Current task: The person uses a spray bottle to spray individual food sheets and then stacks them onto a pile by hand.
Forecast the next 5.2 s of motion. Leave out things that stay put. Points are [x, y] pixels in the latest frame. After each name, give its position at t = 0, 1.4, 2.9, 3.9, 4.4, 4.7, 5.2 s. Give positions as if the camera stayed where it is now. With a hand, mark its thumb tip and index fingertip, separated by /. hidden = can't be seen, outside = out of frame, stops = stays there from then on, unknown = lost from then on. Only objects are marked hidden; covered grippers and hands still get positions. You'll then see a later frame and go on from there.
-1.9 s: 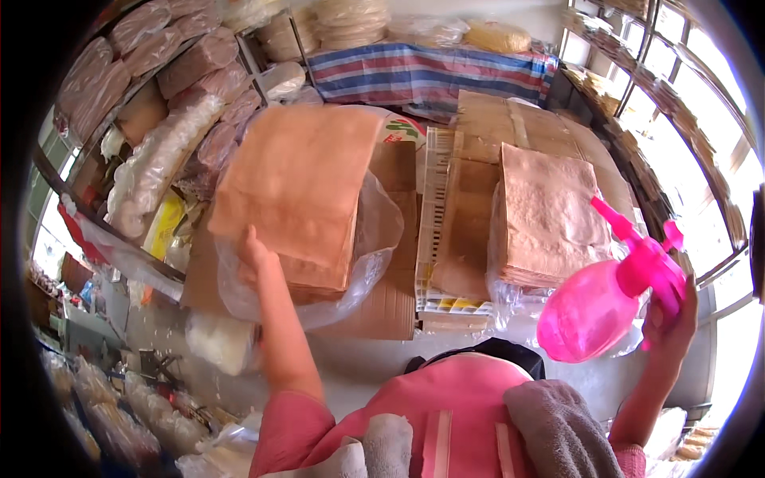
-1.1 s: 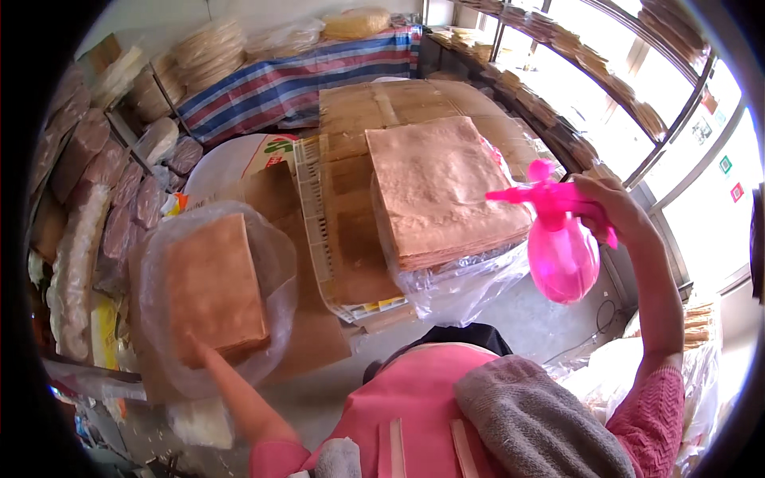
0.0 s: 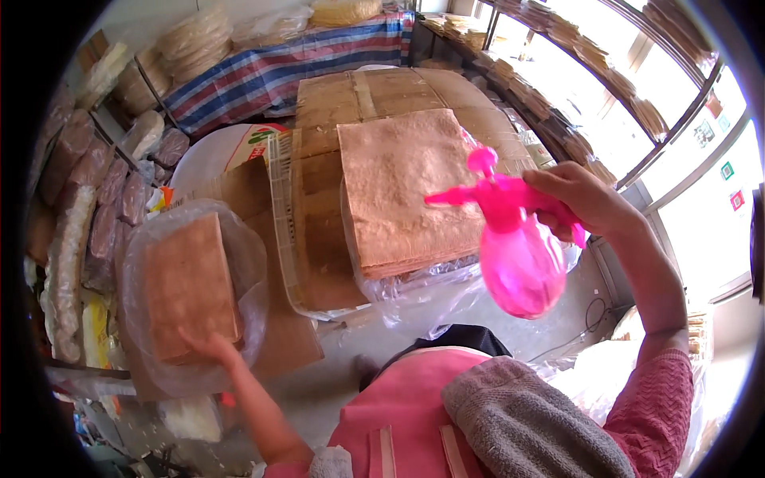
pink spray bottle: [516, 243] [588, 300] [586, 312] [594, 296] [594, 236] [543, 299] [510, 273]
tan food sheet: [191, 284] [178, 320] stops
tan food sheet: [410, 188] [410, 188] [428, 188] [380, 70] [330, 99] [311, 93] [247, 133]
left hand: [201, 325]/[178, 325] [441, 246]/[440, 213] [443, 248]/[461, 211] [359, 74]/[347, 72] [225, 138]/[220, 121] [194, 140]/[194, 123] [155, 207]/[153, 182]
right hand: [531, 170]/[538, 207] [627, 273]/[608, 292] [614, 301]/[595, 316] [641, 286]/[618, 302] [654, 230]/[626, 245] [592, 270]/[571, 289] [583, 228]/[552, 256]

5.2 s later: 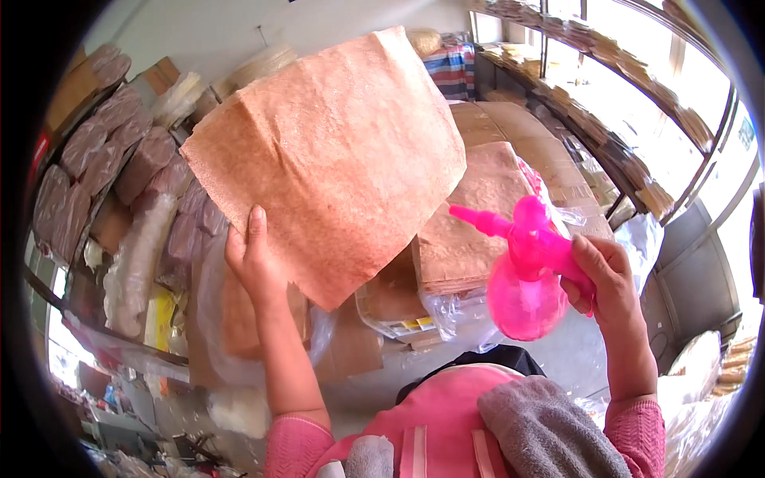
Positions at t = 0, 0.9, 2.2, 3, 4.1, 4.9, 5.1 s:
pink spray bottle: [530, 272] [454, 301] [569, 206] [559, 241] [620, 322] stops
tan food sheet: [329, 165] [252, 244] [269, 287] stops
left hand: [257, 211]/[254, 195] [218, 296]/[217, 293] [256, 319]/[237, 321] [320, 295]/[301, 280] [503, 268]/[506, 238] [510, 259]/[518, 235] [516, 264]/[515, 238]
right hand: [589, 230]/[567, 259] [547, 223]/[513, 259] [592, 134]/[595, 168] [585, 172]/[585, 205] [657, 303]/[638, 319] [649, 313]/[633, 328] [646, 313]/[630, 328]

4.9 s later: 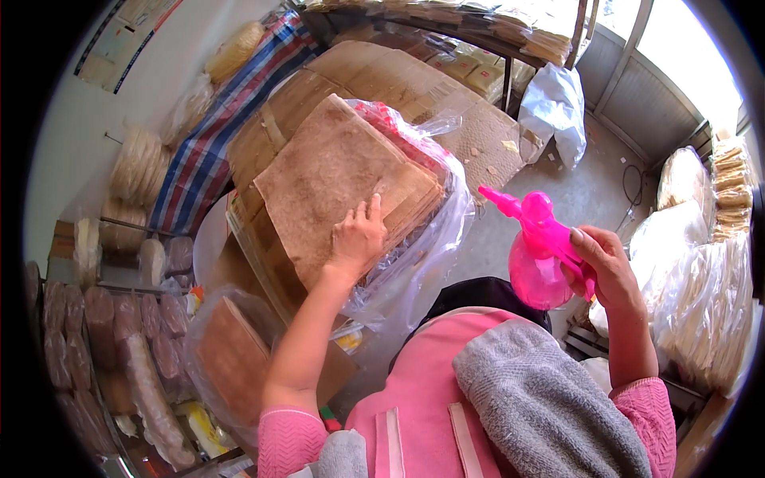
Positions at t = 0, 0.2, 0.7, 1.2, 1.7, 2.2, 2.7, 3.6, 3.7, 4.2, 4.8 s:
pink spray bottle: [541, 255] [539, 255] [539, 259] [545, 262] [543, 262] [541, 260] [544, 260] [478, 243] [459, 204] [395, 280] [289, 333]
tan food sheet: [343, 185] [343, 185] [343, 185] [343, 185] [343, 185] [343, 185] [339, 185] [190, 180] [197, 190] [171, 230] [165, 276]
left hand: [384, 225]/[376, 196] [392, 227]/[375, 200] [390, 228]/[379, 197] [385, 224]/[382, 196] [394, 226]/[384, 195] [399, 223]/[383, 195] [393, 223]/[384, 193] [125, 268]/[137, 265] [132, 285]/[143, 280] [117, 344]/[117, 328] [134, 366]/[133, 354]
right hand: [578, 226]/[564, 249] [573, 228]/[560, 250] [571, 239]/[554, 251] [573, 245]/[562, 265] [571, 245]/[561, 264] [569, 245]/[560, 264] [571, 248]/[561, 264] [609, 172]/[566, 187] [618, 113]/[564, 143] [427, 225]/[444, 255] [297, 262]/[323, 294]

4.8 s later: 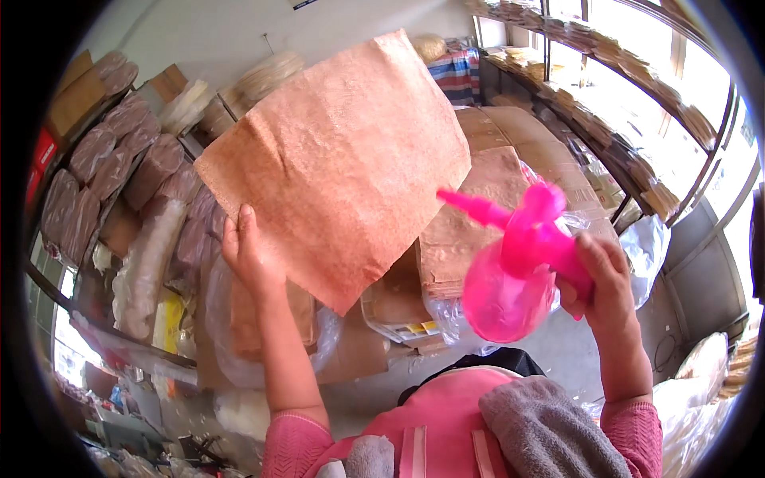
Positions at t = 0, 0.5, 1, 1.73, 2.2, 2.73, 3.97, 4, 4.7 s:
pink spray bottle: [518, 272] [485, 209] [476, 283] [560, 290] [552, 234] [619, 248] [616, 311] [618, 313] [622, 323]
tan food sheet: [337, 170] [293, 197] [245, 251] [274, 296] [277, 288] [280, 285] [309, 282] stops
tan food sheet: [476, 221] [476, 221] [476, 221] [476, 221] [476, 221] [476, 221] [476, 221] [476, 221] [483, 206]
left hand: [246, 206]/[250, 197] [208, 248]/[208, 234] [208, 307]/[210, 302] [248, 338]/[237, 349] [268, 319]/[248, 320] [293, 346]/[278, 338] [513, 273]/[507, 241] [511, 273]/[507, 242] [485, 204]/[482, 196]
right hand: [590, 228]/[565, 258] [596, 156]/[559, 189] [561, 210]/[536, 248] [631, 220]/[613, 246] [555, 167]/[566, 193] [624, 173]/[629, 208] [661, 270]/[645, 296] [662, 276]/[645, 301] [663, 301]/[645, 325]

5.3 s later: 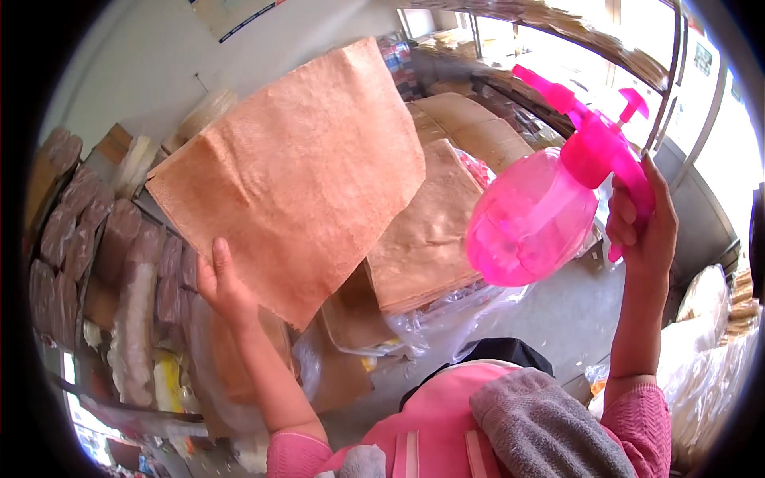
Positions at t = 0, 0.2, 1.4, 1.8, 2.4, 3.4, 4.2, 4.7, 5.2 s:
pink spray bottle: [547, 201] [527, 232] [322, 296] [302, 349] [416, 315] [303, 372] [314, 346] [495, 291] [504, 191]
tan food sheet: [293, 182] [282, 184] [223, 263] [206, 290] [254, 340] [250, 345] [249, 344] [252, 334] [252, 334]
left hand: [218, 242]/[217, 228] [192, 260]/[191, 243] [168, 328]/[167, 315] [168, 353]/[168, 345] [243, 381]/[241, 389] [259, 382]/[242, 379] [264, 391]/[248, 385] [252, 383]/[240, 392] [292, 366]/[269, 367]
right hand: [653, 159]/[623, 184] [594, 187]/[573, 217] [380, 248]/[388, 254] [301, 277]/[322, 300] [475, 238]/[460, 271] [284, 332]/[304, 349] [292, 281]/[308, 310] [494, 201]/[509, 234] [506, 107]/[518, 139]

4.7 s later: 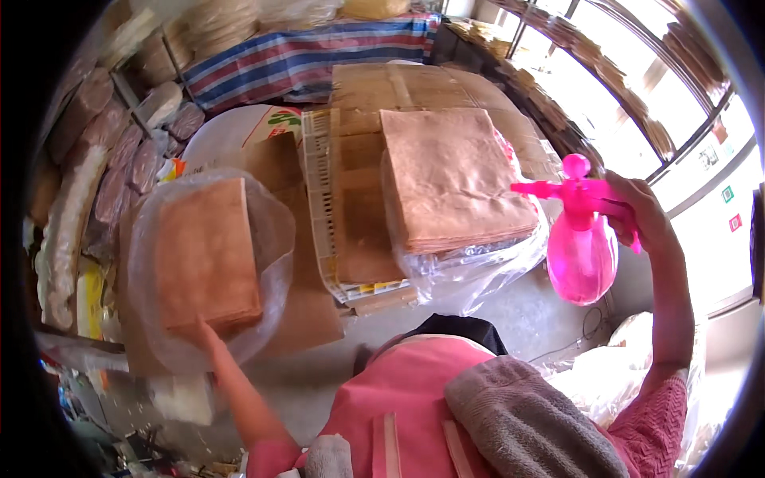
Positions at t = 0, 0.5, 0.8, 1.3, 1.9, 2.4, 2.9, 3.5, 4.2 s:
pink spray bottle: [581, 239] [572, 169] [603, 213] [563, 214] [599, 253] [596, 286] [596, 288] [597, 292] [600, 294]
left hand: [193, 314]/[176, 325] [253, 298]/[223, 295] [260, 314]/[233, 313] [259, 317]/[232, 316] [462, 235]/[459, 202] [477, 234]/[474, 203] [471, 235]/[472, 204] [474, 236]/[489, 206] [474, 224]/[485, 205]
right hand: [609, 169]/[602, 198] [600, 112]/[596, 137] [620, 156]/[617, 183] [585, 156]/[584, 185] [635, 206]/[622, 229] [631, 261]/[614, 278] [628, 273]/[611, 288] [624, 283]/[610, 298] [624, 288]/[609, 302]

